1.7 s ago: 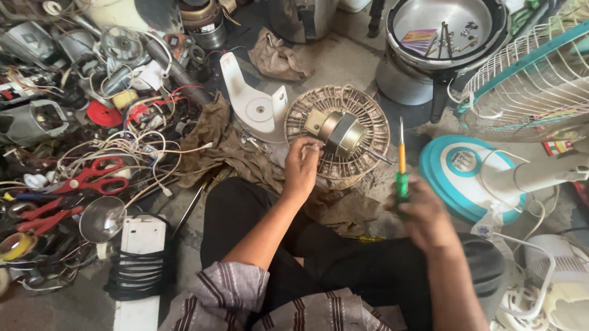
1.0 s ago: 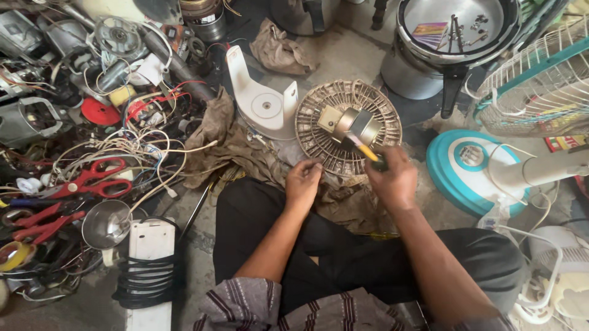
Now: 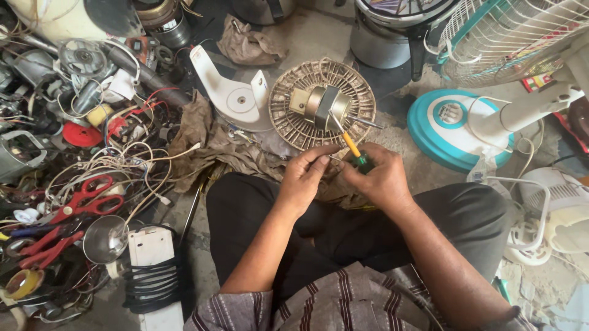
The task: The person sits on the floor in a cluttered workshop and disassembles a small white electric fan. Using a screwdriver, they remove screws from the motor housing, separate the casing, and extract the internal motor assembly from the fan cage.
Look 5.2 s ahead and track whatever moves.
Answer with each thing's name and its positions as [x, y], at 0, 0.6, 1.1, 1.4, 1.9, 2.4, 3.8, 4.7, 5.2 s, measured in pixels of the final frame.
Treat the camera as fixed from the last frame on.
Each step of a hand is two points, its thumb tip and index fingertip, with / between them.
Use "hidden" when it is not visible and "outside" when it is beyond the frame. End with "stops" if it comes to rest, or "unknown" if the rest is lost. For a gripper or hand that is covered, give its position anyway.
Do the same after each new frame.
green and yellow screwdriver: [352, 145] [363, 138] [368, 137] [367, 140] [363, 147] [373, 142] [395, 114] [379, 111] [374, 112]
left hand: [328, 158]/[337, 149] [330, 160]/[336, 151] [333, 163]/[339, 157] [332, 163]/[339, 157] [334, 167]/[341, 159] [339, 168]/[345, 160] [332, 78]/[329, 77] [326, 74]/[328, 73] [322, 74]/[325, 72]
right hand: [345, 167]/[352, 158] [347, 158]/[353, 162] [350, 158]/[353, 152] [350, 164]/[355, 153] [352, 164]/[358, 158] [352, 166]/[358, 153] [410, 129]/[417, 119] [394, 125]/[398, 120] [393, 124]/[390, 134]

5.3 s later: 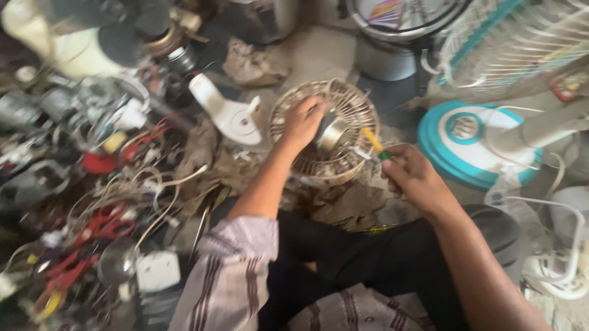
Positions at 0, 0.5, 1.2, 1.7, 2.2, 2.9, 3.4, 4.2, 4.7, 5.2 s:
green and yellow screwdriver: [375, 142] [247, 268] [365, 98] [367, 93] [380, 141] stops
left hand: [324, 105]/[323, 102] [268, 71]/[259, 69] [397, 249]/[432, 240] [475, 310]/[500, 311] [313, 101]/[312, 99] [335, 109]/[332, 108] [335, 110]/[334, 110] [334, 108]/[331, 109] [329, 109]/[327, 109] [328, 113]/[332, 111]
right hand: [382, 163]/[383, 155] [258, 263]/[232, 232] [358, 121]/[360, 112] [357, 110]/[363, 101] [394, 158]/[400, 146] [403, 153]/[396, 159] [393, 156]/[385, 138] [427, 150]/[416, 145] [412, 155]/[411, 145] [418, 153]/[412, 146]

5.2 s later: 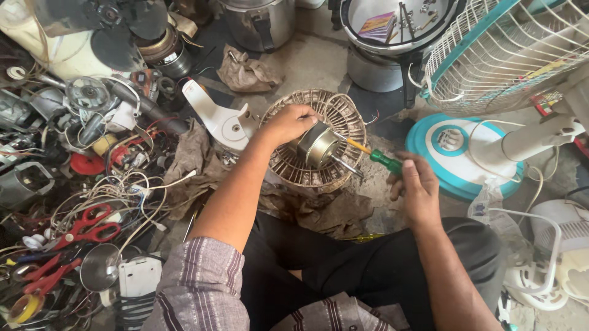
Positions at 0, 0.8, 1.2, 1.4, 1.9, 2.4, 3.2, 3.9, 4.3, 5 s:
green and yellow screwdriver: [364, 150] [362, 152] [359, 152] [357, 155] [371, 156] [350, 122] [361, 141] [364, 153] [399, 174] [530, 227]
long thin motor screw: hidden hidden hidden hidden hidden hidden [334, 148] [338, 159] hidden hidden
left hand: [316, 120]/[320, 118] [314, 124]/[317, 122] [312, 124]/[315, 122] [311, 124]/[312, 124] [315, 120]/[312, 117] [303, 116]/[300, 113] [324, 145]/[337, 137] [331, 156]/[342, 155] [362, 174]/[361, 164] [349, 172]/[315, 137]
right hand: [404, 163]/[398, 155] [402, 164]/[396, 157] [397, 166]/[395, 152] [387, 168]/[387, 155] [382, 169]/[383, 150] [340, 133]/[348, 134] [340, 154]/[344, 150] [346, 153]/[345, 143] [381, 174]/[375, 162] [511, 235]/[524, 231]

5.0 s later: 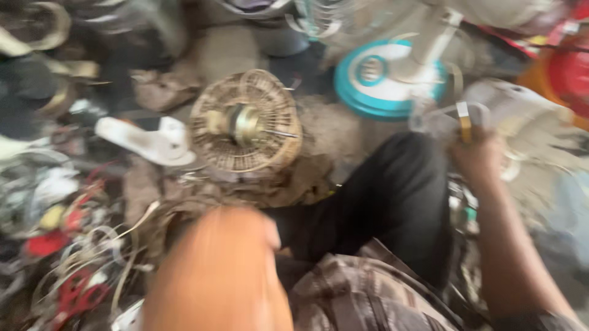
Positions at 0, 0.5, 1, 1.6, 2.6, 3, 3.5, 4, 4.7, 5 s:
green and yellow screwdriver: [465, 127] [315, 123] [319, 123] [318, 124] [264, 131] [272, 93] [238, 72] [258, 74] [478, 165] [508, 131]
metal fan motor with shaft: [239, 124] [237, 124] [226, 119] [227, 154] [234, 142] [234, 137] [230, 140] [235, 142] [229, 142] [227, 143]
left hand: [239, 176]/[193, 154] [261, 138]/[209, 133] [244, 118]/[202, 104] [246, 136]/[221, 132] [212, 115]/[212, 115] [212, 118]/[212, 118] [209, 120]/[209, 119] [212, 123]/[211, 122] [208, 124]/[208, 124] [206, 123]/[209, 129]
right hand: [452, 142]/[462, 132] [316, 133]/[314, 114] [322, 135]/[322, 118] [324, 140]/[325, 122] [279, 140]/[280, 123] [282, 116]/[284, 96] [243, 84]/[246, 72] [260, 86]/[269, 79] [467, 182]/[481, 175] [500, 158]/[516, 139]

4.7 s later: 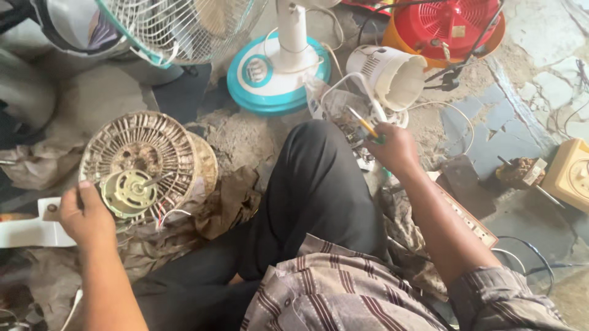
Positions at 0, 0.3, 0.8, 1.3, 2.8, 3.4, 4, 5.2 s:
green and yellow screwdriver: [367, 127] [372, 92] [169, 177] [142, 190] [142, 189] [121, 188] [149, 182] [151, 175]
metal fan motor with shaft: [126, 194] [123, 196] [135, 193] [133, 198] [148, 191] [139, 187] [144, 192] [138, 198]
left hand: [87, 186]/[90, 185] [83, 187]/[92, 190] [91, 182]/[92, 179] [80, 187]/[81, 186] [100, 177]/[102, 188] [94, 174]/[93, 184] [83, 183]/[89, 188] [90, 204]/[90, 201]
right hand: [365, 145]/[373, 134] [375, 116]/[381, 96] [199, 186]/[189, 165] [169, 197]/[162, 179] [157, 192]/[146, 180] [159, 196]/[134, 187] [180, 156]/[179, 145] [179, 147]/[176, 153]

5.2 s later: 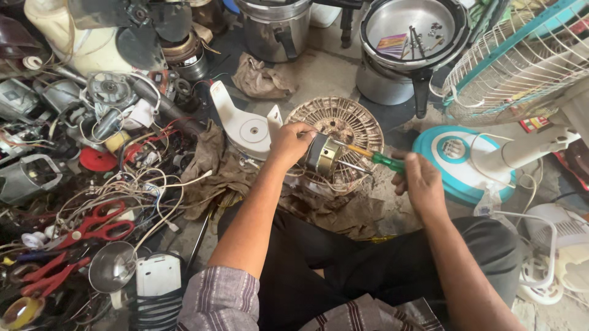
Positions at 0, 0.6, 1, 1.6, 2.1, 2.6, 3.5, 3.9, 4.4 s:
green and yellow screwdriver: [366, 154] [365, 151] [364, 154] [360, 156] [378, 149] [389, 140] [393, 218] [392, 223] [421, 215]
left hand: [315, 134]/[313, 132] [313, 135]/[313, 131] [313, 135]/[314, 131] [314, 136]/[313, 132] [323, 143]/[320, 137] [320, 161]/[318, 156] [365, 212]/[369, 211] [365, 215]/[370, 211] [389, 215]/[396, 211]
right hand: [409, 156]/[394, 157] [404, 158]/[403, 153] [409, 159]/[396, 156] [376, 165]/[374, 149] [388, 161]/[389, 147] [374, 150]/[382, 151] [391, 225]/[397, 220] [396, 229]/[404, 225] [409, 216]/[401, 206]

